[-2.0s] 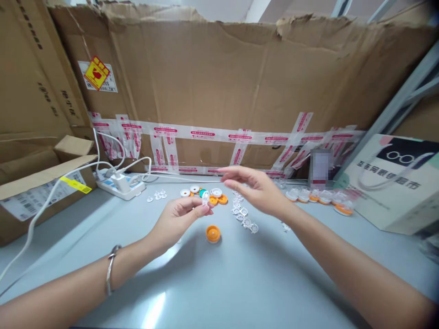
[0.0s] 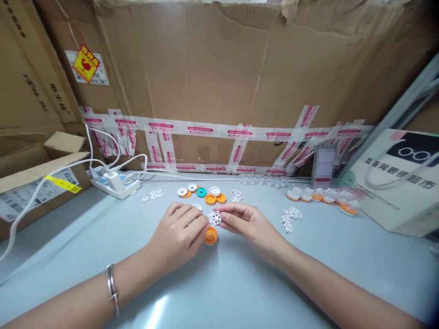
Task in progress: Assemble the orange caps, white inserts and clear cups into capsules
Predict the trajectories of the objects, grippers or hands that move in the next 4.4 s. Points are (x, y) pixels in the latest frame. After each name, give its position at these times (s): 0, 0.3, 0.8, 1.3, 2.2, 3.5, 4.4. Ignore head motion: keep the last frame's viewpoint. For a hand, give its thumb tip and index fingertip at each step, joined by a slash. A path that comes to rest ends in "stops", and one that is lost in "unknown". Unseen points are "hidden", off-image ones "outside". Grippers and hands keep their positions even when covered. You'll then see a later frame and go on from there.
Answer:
white perforated insert: (215, 218) (214, 218) (214, 220) (216, 214) (207, 207) (216, 218) (216, 224)
left hand: (205, 224)/(207, 225) (204, 222)/(206, 224) (206, 224)/(208, 227) (210, 223)/(213, 228) (209, 215)/(206, 221) (207, 223)/(210, 225) (204, 225)/(205, 230)
right hand: (220, 214)/(215, 208) (221, 214)/(215, 209) (215, 220)/(215, 214) (219, 215)/(216, 209) (238, 203)/(236, 202) (222, 214)/(215, 208) (220, 222)/(212, 217)

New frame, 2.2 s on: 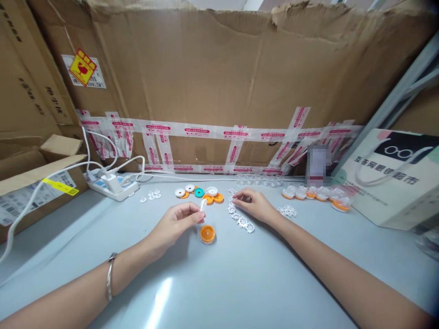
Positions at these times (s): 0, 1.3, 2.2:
white perforated insert: (203, 206) (212, 217) (212, 222)
left hand: (205, 213)/(202, 219) (204, 221)/(206, 223) (201, 223)/(201, 228)
right hand: (233, 202)/(233, 201) (217, 212)/(211, 207) (215, 219)/(208, 215)

